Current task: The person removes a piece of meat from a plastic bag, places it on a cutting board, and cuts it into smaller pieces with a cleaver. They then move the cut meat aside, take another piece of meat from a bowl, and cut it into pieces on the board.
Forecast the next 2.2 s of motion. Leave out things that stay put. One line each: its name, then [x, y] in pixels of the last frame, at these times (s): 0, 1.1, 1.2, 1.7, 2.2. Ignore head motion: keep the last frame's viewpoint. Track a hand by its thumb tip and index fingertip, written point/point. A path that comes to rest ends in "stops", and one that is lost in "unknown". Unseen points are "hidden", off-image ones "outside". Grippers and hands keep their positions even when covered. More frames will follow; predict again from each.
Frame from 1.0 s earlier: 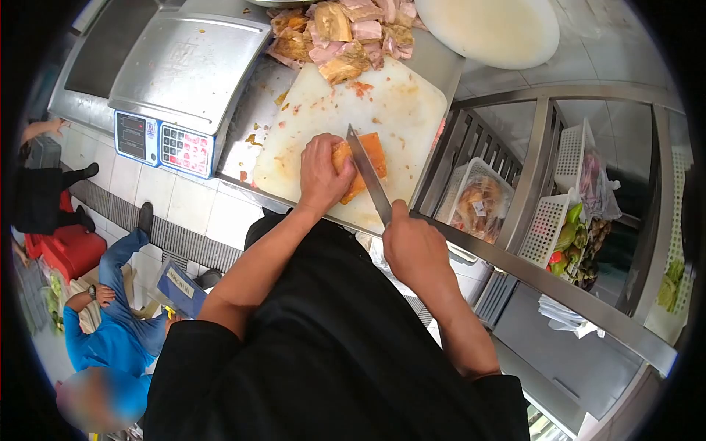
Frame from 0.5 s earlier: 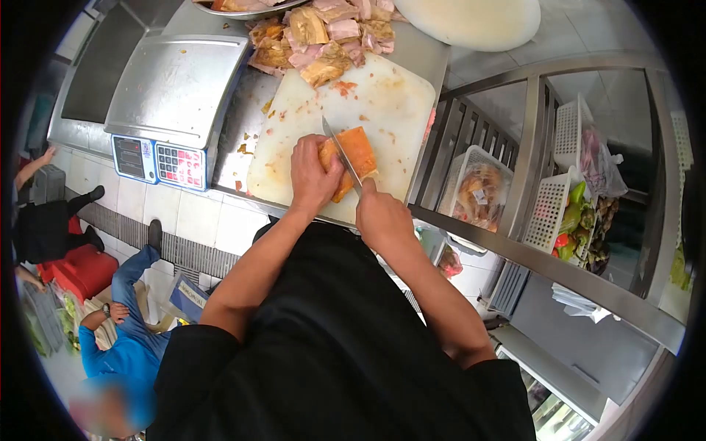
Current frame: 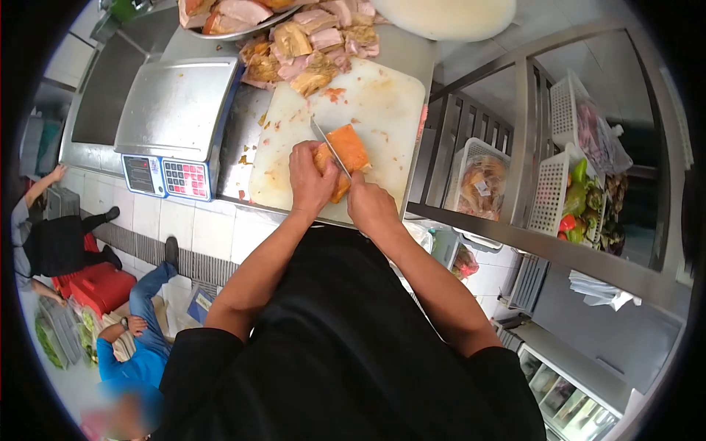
steel cleaver: [333, 151] [369, 196] [364, 186] [422, 218] [411, 217]
orange-skinned pork chunk: [350, 148] [378, 164] [378, 164] [368, 168] [200, 82]
narrow orange-skinned pork piece: [331, 172] [337, 187] stops
left hand: [329, 157]/[318, 143] [366, 127]/[370, 112] [342, 150]/[341, 135] [354, 160]/[368, 134] [209, 94]/[184, 79]
right hand: [355, 188]/[360, 184] [397, 220]/[395, 213] [395, 213]/[393, 206] [438, 249]/[441, 239] [417, 247]/[418, 243]

